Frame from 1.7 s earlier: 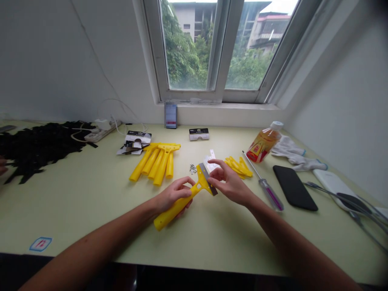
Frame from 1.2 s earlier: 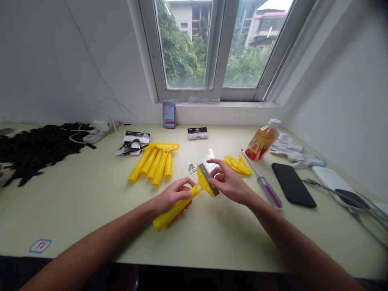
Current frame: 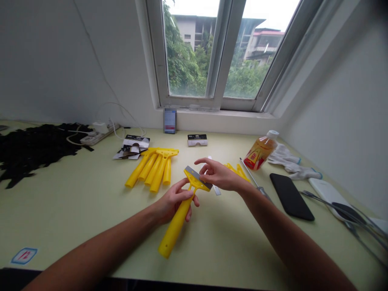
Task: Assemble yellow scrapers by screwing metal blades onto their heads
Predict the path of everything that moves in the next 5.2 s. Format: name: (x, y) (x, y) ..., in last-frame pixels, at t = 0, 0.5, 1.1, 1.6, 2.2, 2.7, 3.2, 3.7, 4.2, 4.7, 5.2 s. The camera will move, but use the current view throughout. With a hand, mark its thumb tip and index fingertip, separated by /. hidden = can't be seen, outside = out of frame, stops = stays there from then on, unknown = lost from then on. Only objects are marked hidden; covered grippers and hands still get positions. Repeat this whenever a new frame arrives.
yellow scraper handle: (182, 211) (180, 211) (178, 206) (178, 210) (179, 213) (179, 212) (179, 214) (175, 215) (170, 216) (167, 207) (169, 208)
metal scraper blade: (199, 177) (196, 175) (192, 173) (194, 175) (196, 177) (196, 176) (193, 175) (189, 174) (187, 176) (175, 168) (177, 170)
yellow blade cover plate: hidden hidden (231, 169) (218, 157) (225, 167) (198, 167) (194, 179) (190, 182) (188, 185) (174, 173) (176, 175)
left hand: (193, 192)/(197, 181) (190, 190)/(194, 181) (188, 186)/(191, 178) (190, 190)/(193, 180) (191, 193)/(195, 183) (191, 192)/(194, 182) (192, 193)/(194, 182) (189, 189)/(193, 182) (187, 183)/(187, 188) (176, 173)/(174, 180) (177, 174)/(176, 180)
right hand: (200, 178)/(195, 166) (202, 169)/(196, 163) (236, 175)/(230, 166) (223, 162)/(216, 154) (221, 162)/(215, 155) (203, 168)/(201, 168) (198, 176)/(193, 176) (193, 180)/(191, 179) (190, 180)/(187, 173) (199, 175)/(195, 175) (200, 177)/(195, 179)

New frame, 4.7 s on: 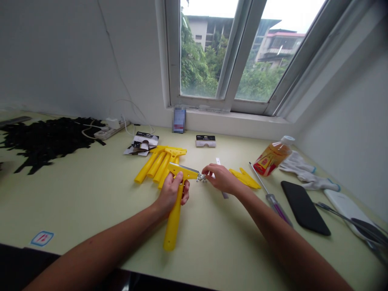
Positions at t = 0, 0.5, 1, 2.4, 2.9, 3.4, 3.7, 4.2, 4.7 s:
yellow scraper handle: (176, 205) (177, 207) (179, 209) (178, 209) (178, 209) (180, 217) (180, 219) (180, 219) (181, 206)
metal scraper blade: (185, 167) (187, 170) (192, 173) (190, 172) (191, 173) (199, 180) (204, 185) (205, 188) (202, 175)
yellow blade cover plate: (184, 172) (186, 175) (190, 178) (189, 177) (189, 178) (197, 187) (200, 189) (201, 190) (201, 181)
left hand: (186, 172)/(183, 179) (187, 173)/(185, 179) (192, 177)/(190, 183) (190, 175)/(188, 181) (192, 177)/(189, 181) (199, 184)/(197, 188) (201, 188)/(200, 189) (202, 188)/(202, 189) (201, 185)/(194, 174)
right hand: (207, 176)/(203, 176) (208, 178)/(203, 180) (208, 173)/(206, 172) (211, 181)/(207, 182) (208, 185)/(207, 187) (196, 181)/(191, 184) (196, 182)/(194, 174) (195, 184)/(191, 174) (202, 184)/(195, 165)

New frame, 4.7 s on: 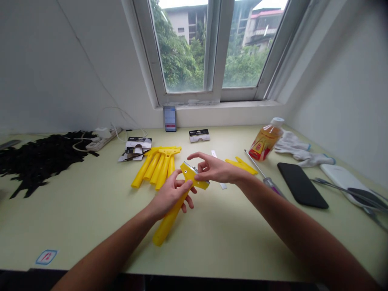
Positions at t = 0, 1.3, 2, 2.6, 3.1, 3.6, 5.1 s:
metal scraper blade: (195, 171) (181, 164) (179, 165) (181, 166) (178, 164) (182, 165) (181, 167)
yellow blade cover plate: (195, 176) (180, 169) (180, 171) (181, 172) (178, 170) (182, 170) (181, 173)
purple-handled screwdriver: (267, 180) (267, 180) (267, 180) (267, 180) (267, 180) (269, 180) (245, 163)
left hand: (194, 180)/(188, 171) (186, 178)/(181, 187) (188, 178)/(184, 186) stops
right hand: (195, 179)/(188, 162) (206, 169)/(205, 172) (194, 171)/(192, 173) (190, 174)/(189, 164) (191, 169)/(188, 160) (277, 194)/(275, 182) (270, 150)/(269, 155)

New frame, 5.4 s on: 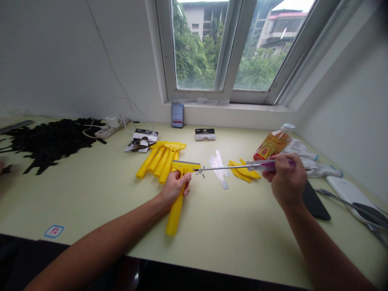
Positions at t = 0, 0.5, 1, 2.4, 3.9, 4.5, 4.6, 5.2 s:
metal scraper blade: (187, 162) (187, 162) (187, 163) (181, 162) stops
yellow blade cover plate: (186, 168) (186, 168) (187, 167) (181, 167) (179, 165) stops
purple-handled screwdriver: (250, 166) (250, 165) (252, 167) (225, 158) (236, 155) (228, 159) (230, 160) (232, 154)
left hand: (194, 174)/(187, 181) (193, 174)/(187, 181) (193, 174)/(188, 181) (189, 171)/(183, 179) stops
right hand: (277, 154)/(276, 160) (277, 153)/(276, 160) (278, 156)/(279, 161) (244, 153)/(250, 143) (250, 160)/(245, 145) (249, 163)/(241, 145) (250, 160)/(245, 145) (251, 154)/(249, 140)

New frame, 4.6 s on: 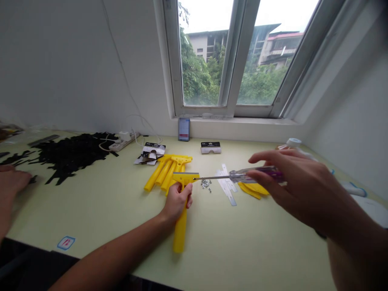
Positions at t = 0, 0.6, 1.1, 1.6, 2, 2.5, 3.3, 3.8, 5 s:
yellow scraper handle: (182, 209) (184, 209) (183, 210) (183, 209) (182, 207) (183, 205) (180, 201) (185, 201) (185, 204)
metal scraper blade: (186, 173) (187, 173) (188, 173) (185, 174) (183, 172) (183, 170) (183, 167) (194, 168) (192, 176)
yellow blade cover plate: (186, 179) (186, 178) (187, 178) (185, 178) (183, 177) (183, 175) (183, 172) (193, 174) (191, 180)
purple-handled screwdriver: (234, 176) (235, 170) (235, 170) (232, 169) (231, 168) (237, 157) (194, 205) (197, 201) (197, 201)
left hand: (195, 183)/(188, 191) (195, 183)/(189, 191) (195, 183)/(190, 191) (194, 183)/(188, 191) (193, 182)/(187, 190) (192, 180)/(188, 188) (179, 176)/(187, 180) (192, 181)/(186, 183) (194, 184)/(187, 188)
right hand: (254, 177)/(248, 161) (255, 171)/(252, 156) (252, 166)/(252, 155) (247, 165)/(244, 155) (245, 173)/(242, 162) (245, 162)/(241, 154) (198, 217)/(192, 211) (211, 186)/(210, 188) (188, 257)/(172, 233)

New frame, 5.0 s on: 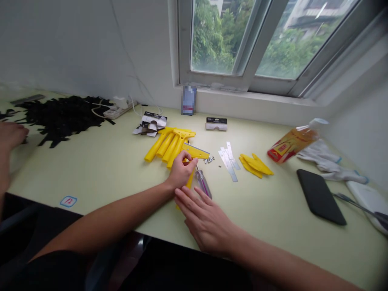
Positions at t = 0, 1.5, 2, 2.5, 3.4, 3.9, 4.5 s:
metal scraper blade: (198, 149) (202, 147) (203, 145) (205, 144) stops
yellow blade cover plate: (196, 154) (201, 152) (200, 151) (204, 151) (199, 143) (205, 147) (204, 149)
left hand: (200, 157)/(191, 160) (203, 159)/(193, 162) (205, 162)/(195, 165) (204, 160)/(199, 161) (196, 146)/(196, 145) (200, 151)/(197, 148) (201, 156)/(202, 150)
right hand: (189, 220)/(175, 200) (219, 186)/(216, 182) (212, 156)/(209, 151) (210, 151)/(208, 141) (222, 168)/(218, 167) (218, 154)/(218, 155) (216, 152)/(216, 155)

